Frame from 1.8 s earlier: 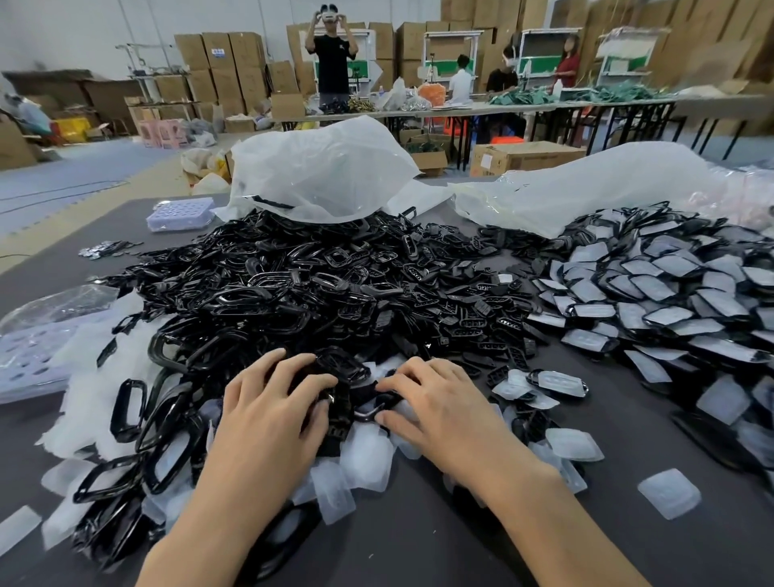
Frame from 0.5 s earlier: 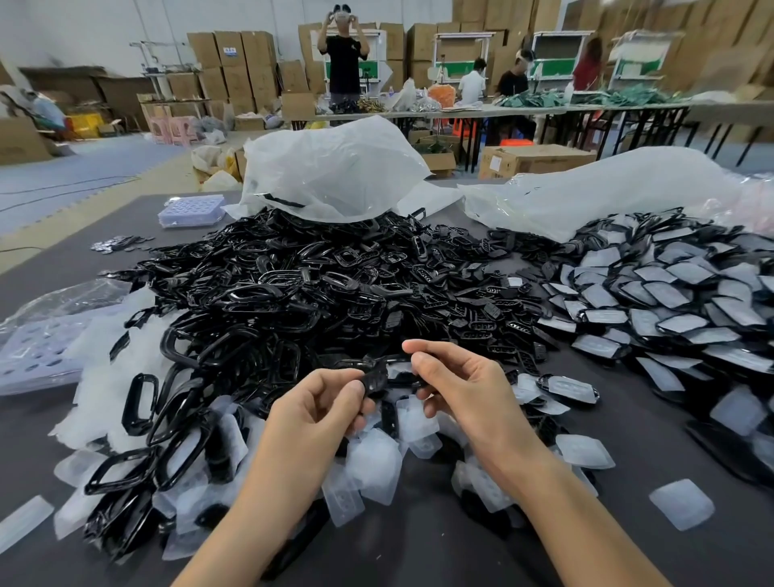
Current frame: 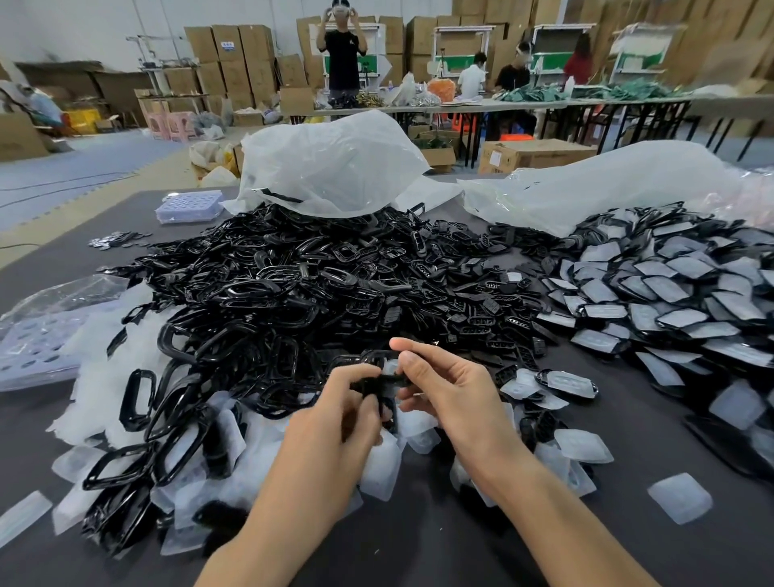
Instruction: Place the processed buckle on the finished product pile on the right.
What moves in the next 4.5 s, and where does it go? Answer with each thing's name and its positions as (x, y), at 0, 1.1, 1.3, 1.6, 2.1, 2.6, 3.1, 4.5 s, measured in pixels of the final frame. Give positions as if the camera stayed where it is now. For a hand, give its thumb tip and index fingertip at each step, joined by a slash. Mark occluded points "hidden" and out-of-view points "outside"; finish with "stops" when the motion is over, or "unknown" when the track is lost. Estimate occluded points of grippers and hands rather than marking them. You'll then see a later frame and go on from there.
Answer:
black plastic buckle frame: (389, 382) (395, 363) (429, 343) (416, 344) (408, 348) (405, 349) (391, 364) (391, 378)
small black plastic insert: (369, 386) (381, 364) (420, 340) (407, 341) (400, 344) (398, 344) hidden hidden
translucent white cover: hidden hidden hidden hidden (381, 385) (377, 404) (379, 393) (378, 382)
left hand: (376, 399)/(386, 380) (358, 376)/(365, 365) (387, 437)/(374, 433) (371, 410)/(370, 419) (366, 399)/(389, 374) (396, 408)/(395, 387) (367, 381)/(369, 378) (347, 379)/(377, 374)
right hand: (401, 359)/(389, 341) (397, 365)/(394, 351) (430, 344)/(427, 332) (417, 347)/(413, 335) (409, 350)/(403, 338) (406, 357)/(397, 343) (391, 370)/(397, 364) (389, 365)/(392, 361)

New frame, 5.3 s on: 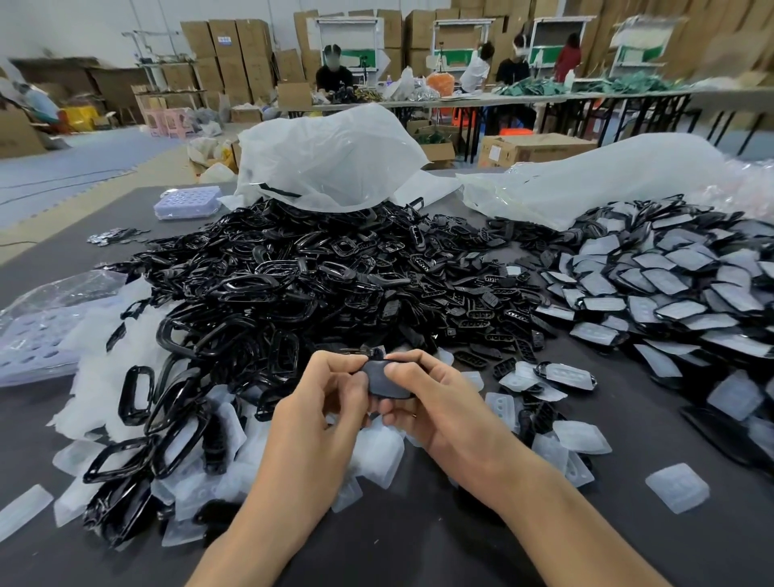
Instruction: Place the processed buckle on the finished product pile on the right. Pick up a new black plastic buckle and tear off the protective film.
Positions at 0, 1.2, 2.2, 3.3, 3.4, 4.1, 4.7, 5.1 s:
black plastic buckle frame: (388, 375) (414, 379) (378, 391) hidden hidden hidden hidden hidden
translucent white cover: (386, 379) (415, 381) (376, 391) hidden hidden hidden hidden hidden
black plastic buckle frame: hidden hidden hidden hidden hidden (394, 368) (415, 351) (396, 356)
left hand: (364, 379)/(371, 376) (405, 432)/(439, 402) (351, 379)/(368, 372) (379, 401)/(360, 382) (369, 399)/(353, 379) (382, 405)/(392, 394) (365, 377)/(385, 350) (354, 370)/(361, 357)
right hand: (380, 369)/(378, 366) (399, 361)/(429, 371) (381, 383)/(357, 382) (412, 359)/(414, 330) (406, 365)/(405, 346) (399, 361)/(389, 376) (439, 332)/(435, 344) (412, 348)/(414, 354)

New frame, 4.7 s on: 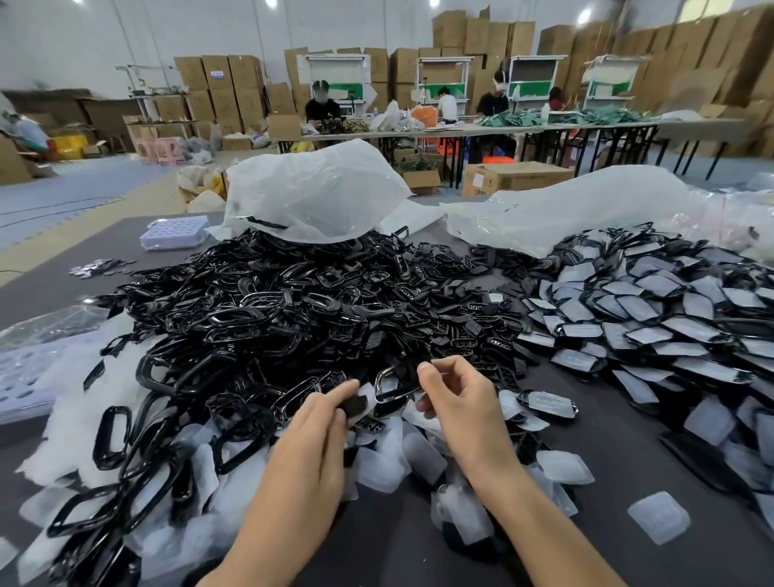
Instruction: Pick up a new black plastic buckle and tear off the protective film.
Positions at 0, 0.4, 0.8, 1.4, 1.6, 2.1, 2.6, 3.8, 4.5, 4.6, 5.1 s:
black plastic buckle frame: (398, 384) (379, 390) (367, 400) (361, 406) (379, 392) (414, 369) (399, 375) (363, 402) (378, 407) (379, 407) (372, 403)
small black plastic insert: (353, 405) (351, 392) (353, 401) (353, 407) (369, 393) (406, 366) (390, 372) hidden hidden hidden hidden
translucent white cover: hidden hidden hidden hidden hidden hidden (358, 438) (363, 409) (371, 409) (372, 409) (366, 404)
left hand: (347, 413)/(368, 385) (337, 405)/(343, 392) (343, 403)/(347, 402) (350, 411)/(359, 399) (347, 407)/(356, 391) (374, 444)/(377, 455) (355, 418)/(369, 407) (356, 417)/(355, 390) (346, 411)/(362, 403) stops
right hand: (421, 364)/(418, 376) (395, 381)/(397, 387) (379, 392)/(381, 395) (364, 404)/(364, 397) (381, 390)/(381, 385) (421, 363)/(420, 363) (404, 373)/(399, 371) (383, 384)/(358, 386) (366, 405)/(362, 393) (366, 404)/(364, 392) (379, 392)/(361, 386)

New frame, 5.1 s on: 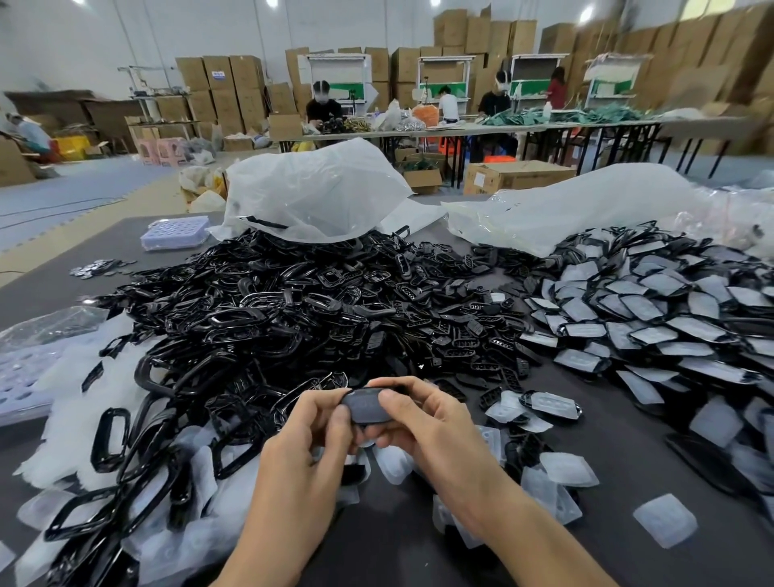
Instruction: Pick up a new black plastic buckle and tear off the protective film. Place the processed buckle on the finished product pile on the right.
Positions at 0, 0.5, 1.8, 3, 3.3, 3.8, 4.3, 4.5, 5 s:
black plastic buckle frame: (373, 404) (387, 422) (405, 408) hidden hidden hidden hidden hidden hidden
translucent white cover: (366, 405) (381, 423) (407, 411) hidden hidden hidden hidden hidden hidden
black plastic buckle frame: hidden hidden hidden hidden hidden hidden (378, 393) (382, 401) (415, 375)
left hand: (347, 416)/(359, 406) (363, 424)/(385, 403) (392, 475)/(429, 436) (362, 432)/(379, 411) (391, 444)/(398, 430) (318, 444)/(323, 411) (319, 432)/(356, 387) (301, 434)/(340, 383) (358, 453)/(350, 429)
right hand: (380, 393)/(361, 388) (366, 412)/(368, 411) (392, 391)/(417, 405) (700, 262)/(752, 263) (533, 338)/(527, 303) (391, 407)/(384, 384) (378, 387)/(358, 402) (404, 372)/(380, 392) (439, 365)/(426, 355)

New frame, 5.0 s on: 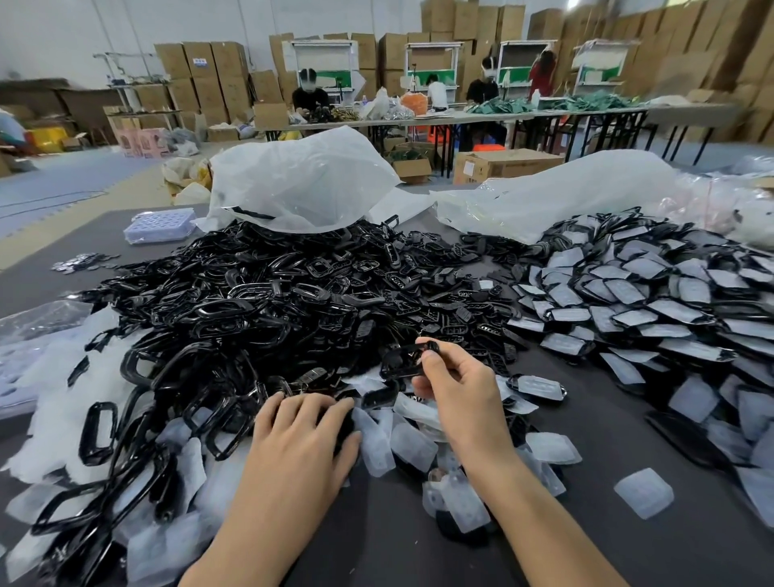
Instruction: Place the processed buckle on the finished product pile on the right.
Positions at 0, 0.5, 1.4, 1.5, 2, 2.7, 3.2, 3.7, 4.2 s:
black plastic buckle frame: (404, 361) (384, 366) (365, 376) (364, 377) (349, 391) (357, 399) (413, 352) (378, 368) (374, 364)
small black plastic insert: (345, 426) (317, 378) (335, 385) (338, 386) (343, 394) (350, 400) (405, 351) (371, 365) (368, 360)
left hand: (349, 438)/(341, 415) (311, 385)/(335, 377) (323, 390)/(336, 368) (327, 392)/(338, 371) (331, 398)/(328, 393) (335, 401)/(349, 383) (358, 430)/(357, 432) (337, 407)/(354, 401) (339, 408)/(337, 388)
right hand: (428, 350)/(414, 341) (409, 357)/(396, 344) (388, 368)/(374, 357) (387, 368)/(374, 358) (363, 382)/(346, 366) (357, 398)/(348, 385) (420, 349)/(417, 341) (383, 368)/(374, 359) (379, 368)/(366, 359)

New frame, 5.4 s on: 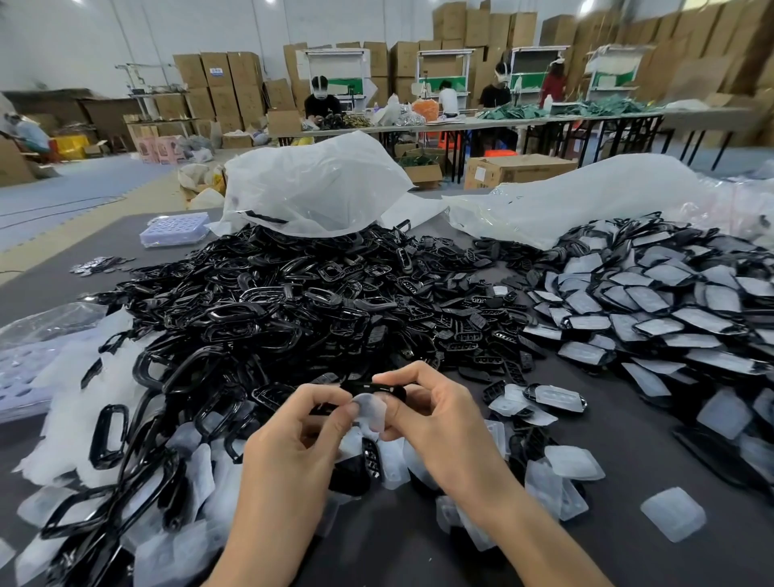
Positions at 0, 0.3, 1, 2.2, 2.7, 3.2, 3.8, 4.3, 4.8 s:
black plastic buckle frame: (374, 391) (378, 394) (388, 403) (380, 407) (404, 389) (396, 397) (382, 414) (373, 402) (382, 411)
translucent white cover: (369, 413) (361, 406) (380, 403) (371, 407) (401, 388) (392, 396) (378, 413) (366, 403) (376, 411)
left hand: (353, 409)/(355, 402) (348, 404)/(342, 400) (352, 410)/(382, 396) (344, 413)/(377, 386) (362, 423)/(378, 380) (342, 420)/(365, 384) (353, 415)/(381, 399) (346, 408)/(367, 391) (356, 412)/(396, 383)
right hand: (369, 391)/(374, 378) (377, 384)/(365, 380) (362, 403)/(365, 386) (361, 404)/(360, 392) (384, 387)/(390, 378) (377, 390)/(382, 377) (368, 416)/(358, 399) (376, 392)/(363, 385) (370, 400)/(360, 399)

